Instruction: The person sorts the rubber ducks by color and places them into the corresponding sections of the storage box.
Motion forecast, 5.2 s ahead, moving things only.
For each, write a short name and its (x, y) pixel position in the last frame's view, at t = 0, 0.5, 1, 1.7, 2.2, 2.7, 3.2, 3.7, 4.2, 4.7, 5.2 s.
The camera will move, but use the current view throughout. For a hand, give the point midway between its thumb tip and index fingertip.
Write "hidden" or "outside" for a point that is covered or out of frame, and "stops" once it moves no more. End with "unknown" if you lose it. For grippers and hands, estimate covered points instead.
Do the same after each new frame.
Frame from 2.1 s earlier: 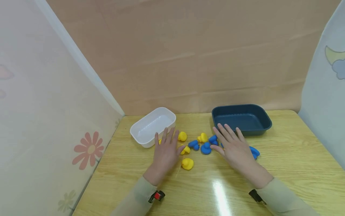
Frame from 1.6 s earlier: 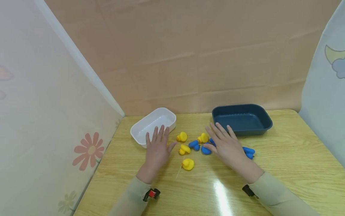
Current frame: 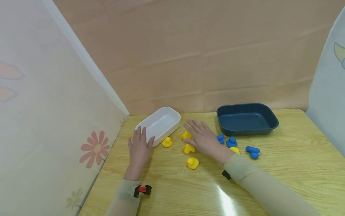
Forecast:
white plastic tray: (158, 125) (158, 125) (158, 125) (159, 126) (161, 123) (165, 122) (170, 120) (174, 120) (176, 120) stops
left hand: (150, 134) (146, 136) (145, 136) (144, 135) (144, 132) (146, 127) (151, 125) (155, 123) (158, 122) stops
right hand: (187, 133) (180, 130) (176, 129) (177, 128) unknown

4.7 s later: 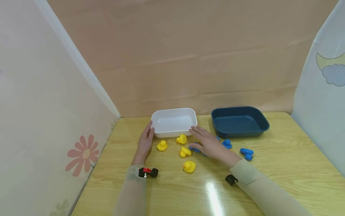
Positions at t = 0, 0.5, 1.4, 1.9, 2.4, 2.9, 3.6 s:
yellow rubber duck: (204, 138) (204, 138) (204, 138) (203, 139) (202, 136) (201, 130) (190, 122)
right hand: (193, 139) (201, 134) (205, 137) (205, 138) (204, 136) (203, 131) (192, 122)

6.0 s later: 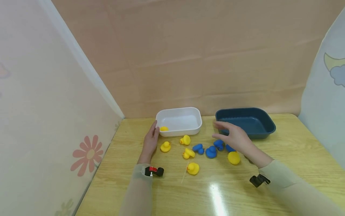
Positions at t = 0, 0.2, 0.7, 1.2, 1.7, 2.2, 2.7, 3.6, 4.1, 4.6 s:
yellow rubber duck: (234, 158) (234, 158) (234, 158) (234, 158) (234, 158) (234, 158) (232, 157) (231, 156) (228, 149) (219, 140)
right hand: (217, 130) (222, 135) (233, 147) (237, 155) (240, 158) (239, 159) (237, 160) (235, 158) (233, 152) (222, 143)

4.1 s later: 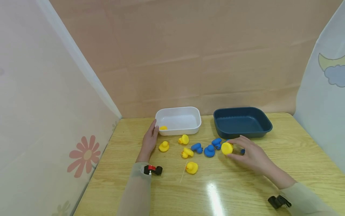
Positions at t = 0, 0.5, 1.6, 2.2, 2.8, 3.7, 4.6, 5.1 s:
yellow rubber duck: (227, 148) (217, 139) (201, 126) (195, 122) (190, 124) (194, 118) stops
right hand: (232, 151) (221, 142) (204, 127) (197, 123) (194, 120) (193, 128) (187, 138) (185, 139)

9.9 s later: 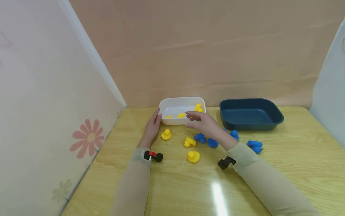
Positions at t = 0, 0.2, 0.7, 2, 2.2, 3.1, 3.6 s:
yellow rubber duck: (190, 142) (190, 142) (190, 142) (190, 142) (190, 142) (193, 124) hidden
right hand: (188, 120) (189, 124) (192, 135) (191, 144) (191, 143) (195, 126) unknown

